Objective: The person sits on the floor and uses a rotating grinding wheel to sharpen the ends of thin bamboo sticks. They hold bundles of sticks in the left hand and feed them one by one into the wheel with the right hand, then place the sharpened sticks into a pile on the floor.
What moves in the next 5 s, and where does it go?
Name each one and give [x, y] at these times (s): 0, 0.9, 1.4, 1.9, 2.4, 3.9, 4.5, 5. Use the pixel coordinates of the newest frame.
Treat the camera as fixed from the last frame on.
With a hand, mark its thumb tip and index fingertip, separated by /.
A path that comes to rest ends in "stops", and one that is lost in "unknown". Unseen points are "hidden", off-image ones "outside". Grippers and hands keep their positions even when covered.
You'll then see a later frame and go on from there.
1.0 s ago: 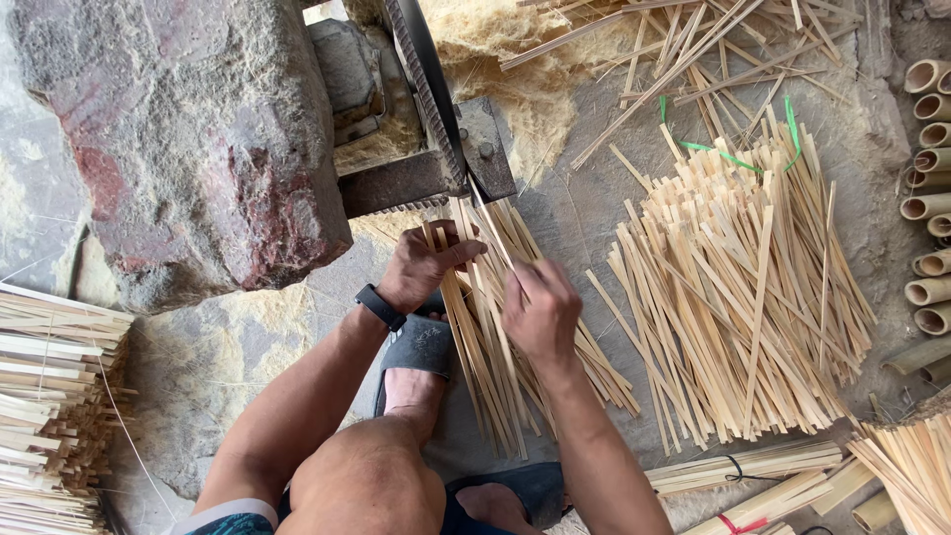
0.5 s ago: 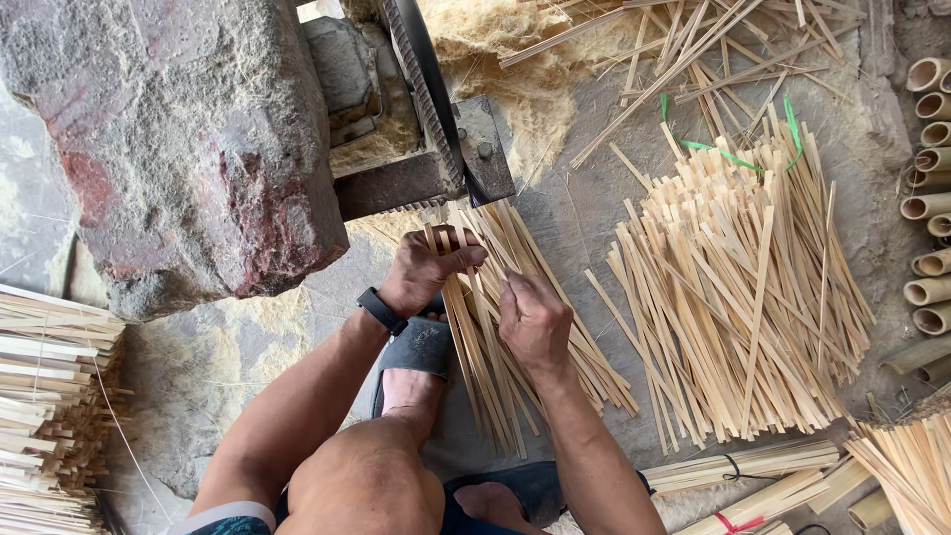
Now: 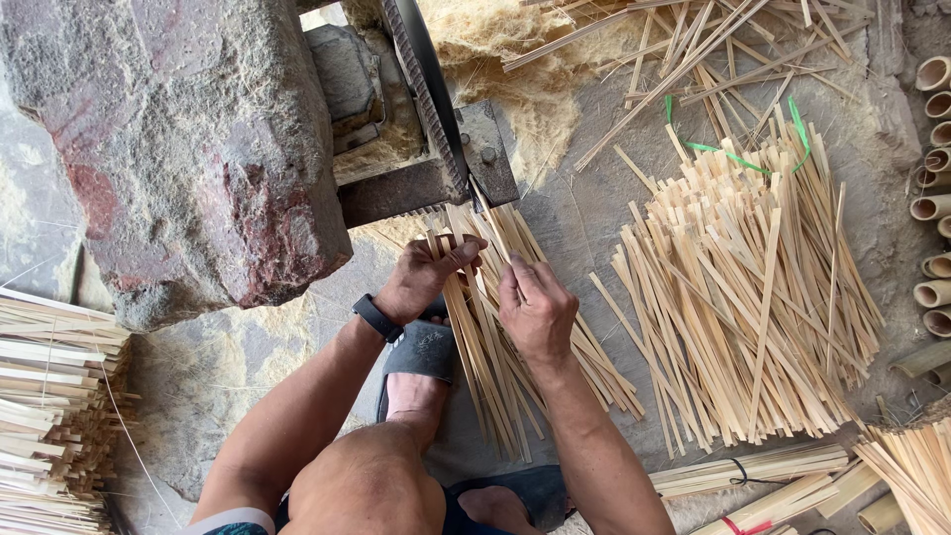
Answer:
handful of thin bamboo sticks: [473, 339] [468, 339] [477, 331] [475, 328] [469, 325] [471, 325] [467, 329] [492, 321]
single thin bamboo stick: hidden hidden [503, 271] [510, 297] [508, 271] hidden hidden hidden
left hand: [473, 246]/[482, 242] [481, 257]/[482, 247] [471, 274]/[481, 248] [480, 252]/[484, 236] [474, 258]/[477, 248] [483, 254]/[488, 238] [481, 243]/[488, 229] [476, 255]/[483, 245]
right hand: [505, 267]/[512, 255] [505, 285]/[517, 277] [489, 239]/[490, 229] [503, 288]/[502, 281] [497, 246]/[498, 234] [489, 241]/[492, 228] [505, 271]/[507, 261] [504, 282]/[514, 265]

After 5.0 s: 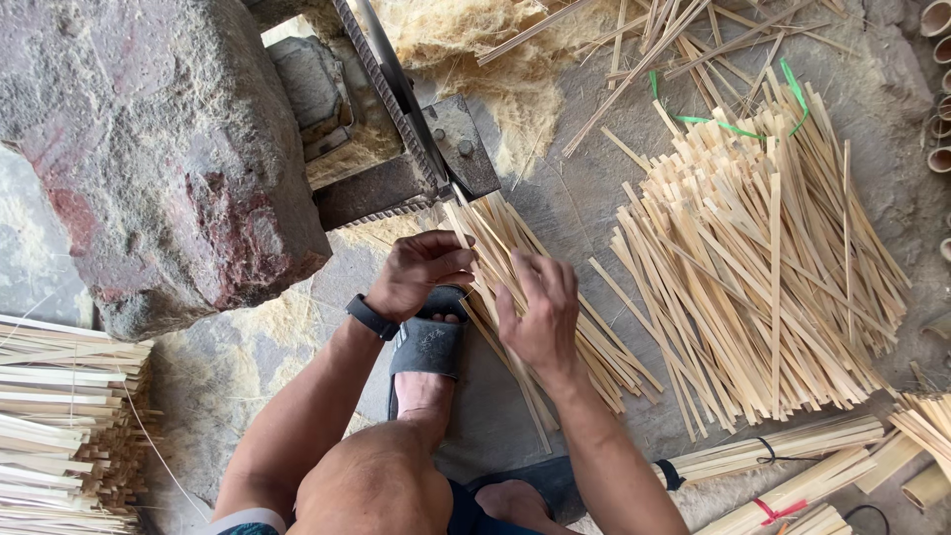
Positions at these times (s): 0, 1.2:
small pile of pointed bamboo sticks: [559, 309] [505, 298]
left hand: [470, 251]/[477, 241] [525, 354]/[570, 311]
right hand: [500, 275]/[508, 258] [501, 351]/[547, 300]

